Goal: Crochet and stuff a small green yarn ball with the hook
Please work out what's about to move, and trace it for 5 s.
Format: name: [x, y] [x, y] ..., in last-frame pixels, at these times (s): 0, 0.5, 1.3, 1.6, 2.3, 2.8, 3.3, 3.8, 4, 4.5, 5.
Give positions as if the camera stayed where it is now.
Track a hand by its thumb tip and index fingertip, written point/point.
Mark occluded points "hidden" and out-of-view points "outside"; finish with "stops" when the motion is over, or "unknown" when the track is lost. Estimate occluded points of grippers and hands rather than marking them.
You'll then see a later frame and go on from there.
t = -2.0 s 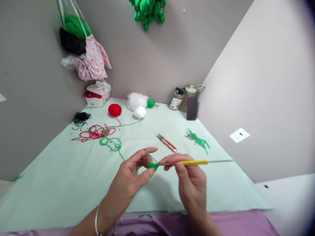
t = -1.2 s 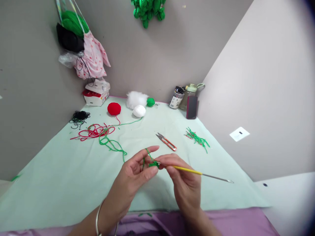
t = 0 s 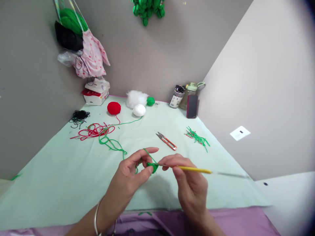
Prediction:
yellow-handled crochet hook: [195, 170] [197, 168] [186, 174] [195, 175] [187, 155] [181, 200] [188, 171] [190, 162] [186, 163] [188, 157] [170, 206]
right hand: [174, 165]/[164, 167] [178, 163]/[168, 163] [162, 167]/[154, 164] [173, 165]/[165, 163] [176, 155]/[168, 160] [162, 174]/[152, 170] [168, 165]/[159, 165] [172, 160]/[164, 162] [168, 160]/[161, 160] [176, 159]/[167, 162] [160, 174]/[150, 173]

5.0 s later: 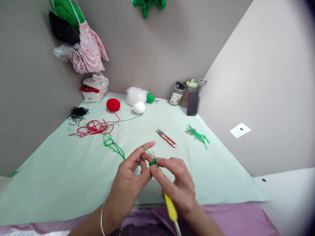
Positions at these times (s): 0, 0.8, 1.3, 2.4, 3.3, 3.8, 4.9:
yellow-handled crochet hook: [169, 202] [195, 161] [170, 197] [192, 164] [190, 155] [188, 194] [191, 176]
left hand: [158, 162]/[154, 145] [153, 159]/[154, 147] [157, 160]/[154, 143] [154, 163]/[157, 150] [156, 160]/[158, 149] [156, 164]/[158, 152] [156, 156]/[158, 148]
right hand: [160, 171]/[149, 170] [180, 159]/[172, 161] [158, 169]/[150, 166] [172, 162]/[163, 162] [179, 155]/[169, 158] [165, 172]/[155, 169] [170, 165]/[164, 161]

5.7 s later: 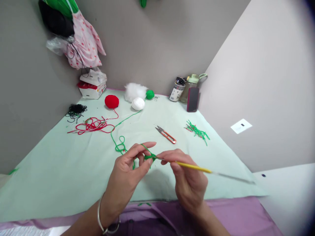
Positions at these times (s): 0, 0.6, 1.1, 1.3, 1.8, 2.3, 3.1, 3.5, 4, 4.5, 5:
yellow-handled crochet hook: [194, 167] [196, 159] [190, 150] [188, 156] [191, 163] [189, 162] [196, 160] [189, 165] [182, 186] [189, 158] [192, 153]
small green crochet piece: [150, 157] [155, 163] [152, 164] [156, 162] [157, 163] [157, 164] [154, 160] [159, 163] [156, 162] [158, 163] [154, 162]
left hand: [153, 157]/[155, 145] [157, 157]/[157, 143] [157, 159]/[161, 145] [161, 163]/[160, 145] [161, 160]/[158, 144] [161, 161]/[152, 134] [156, 153]/[152, 136] [164, 157]/[155, 137] [163, 157]/[155, 136] [160, 159]/[159, 141] [155, 158]/[156, 144]
right hand: [172, 162]/[162, 160] [177, 156]/[169, 158] [180, 151]/[171, 154] [173, 155]/[165, 156] [171, 156]/[162, 157] [170, 159]/[162, 159] [173, 156]/[167, 157] [167, 158]/[162, 158] [166, 161]/[160, 159] [169, 155]/[164, 155] [176, 153]/[168, 156]

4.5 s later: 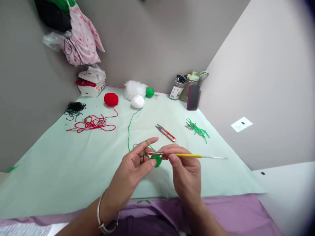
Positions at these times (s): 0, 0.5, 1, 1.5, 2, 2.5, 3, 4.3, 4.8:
yellow-handled crochet hook: [188, 155] [191, 151] [195, 164] [199, 182] [199, 158] [170, 192] [189, 152] [174, 185] [189, 154]
small green crochet piece: [157, 161] [153, 160] [151, 158] [152, 157] [151, 159] [154, 157] [157, 159] [151, 155] [156, 159]
left hand: [159, 157]/[158, 139] [153, 156]/[155, 142] [153, 156]/[157, 143] [155, 158]/[156, 157] [154, 152]/[153, 138] [158, 153]/[158, 140] [157, 157]/[159, 145] [158, 154]/[155, 138] [156, 156]/[160, 144]
right hand: [168, 152]/[163, 153] [174, 151]/[166, 154] [171, 159]/[163, 160] [171, 167]/[163, 164] [179, 155]/[171, 157] [160, 165]/[150, 161] [170, 150]/[165, 151] [160, 161]/[152, 159] [169, 152]/[164, 151]

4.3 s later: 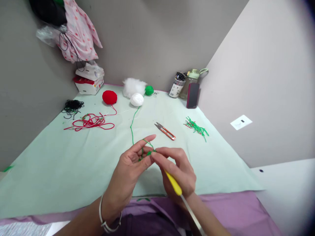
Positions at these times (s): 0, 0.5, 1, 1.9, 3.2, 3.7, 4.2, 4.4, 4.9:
yellow-handled crochet hook: [174, 183] [189, 152] [192, 157] [186, 153] [197, 163] [198, 171] [195, 179] [198, 177] [197, 174]
small green crochet piece: [150, 153] [156, 157] [150, 155] [153, 158] [150, 155] [152, 156] stops
left hand: [157, 152]/[155, 136] [155, 154]/[159, 143] [153, 155]/[156, 143] [157, 158]/[158, 142] [152, 153]/[151, 134] [155, 154]/[154, 139] [156, 156]/[156, 144] [156, 154]/[154, 140] [156, 155]/[156, 148]
right hand: [160, 160]/[151, 157] [169, 150]/[163, 149] [171, 154]/[162, 154] [169, 151]/[160, 152] [175, 158]/[166, 157] [176, 163]/[165, 158] [174, 165]/[164, 160] [176, 164]/[165, 158] [177, 163]/[166, 159]

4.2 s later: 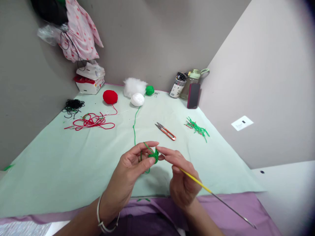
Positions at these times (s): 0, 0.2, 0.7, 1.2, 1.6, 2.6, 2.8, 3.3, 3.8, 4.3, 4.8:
yellow-handled crochet hook: [196, 180] [199, 178] [198, 175] [196, 188] [199, 181] [202, 167] [201, 168] [198, 159] [188, 164] [188, 164] [190, 149]
small green crochet piece: [154, 157] [154, 157] [154, 157] [155, 156] [155, 156] [157, 161] [156, 160] [157, 164] [159, 165] [160, 166] [154, 162]
left hand: [156, 156]/[157, 144] [156, 154]/[154, 140] [156, 155]/[156, 148] [157, 153]/[155, 141] [156, 155]/[156, 149] [159, 155]/[159, 152] [157, 153]/[154, 156] [159, 153]/[156, 159] [161, 156]/[159, 156] [164, 166]/[155, 134] [159, 163]/[156, 139]
right hand: [175, 165]/[164, 160] [177, 164]/[166, 158] [178, 163]/[166, 159] [175, 171]/[164, 165] [179, 167]/[167, 161] [182, 162]/[173, 158] [181, 163]/[171, 159] [184, 158]/[174, 157] [167, 160]/[163, 159] [167, 160]/[163, 160] [179, 151]/[171, 157]

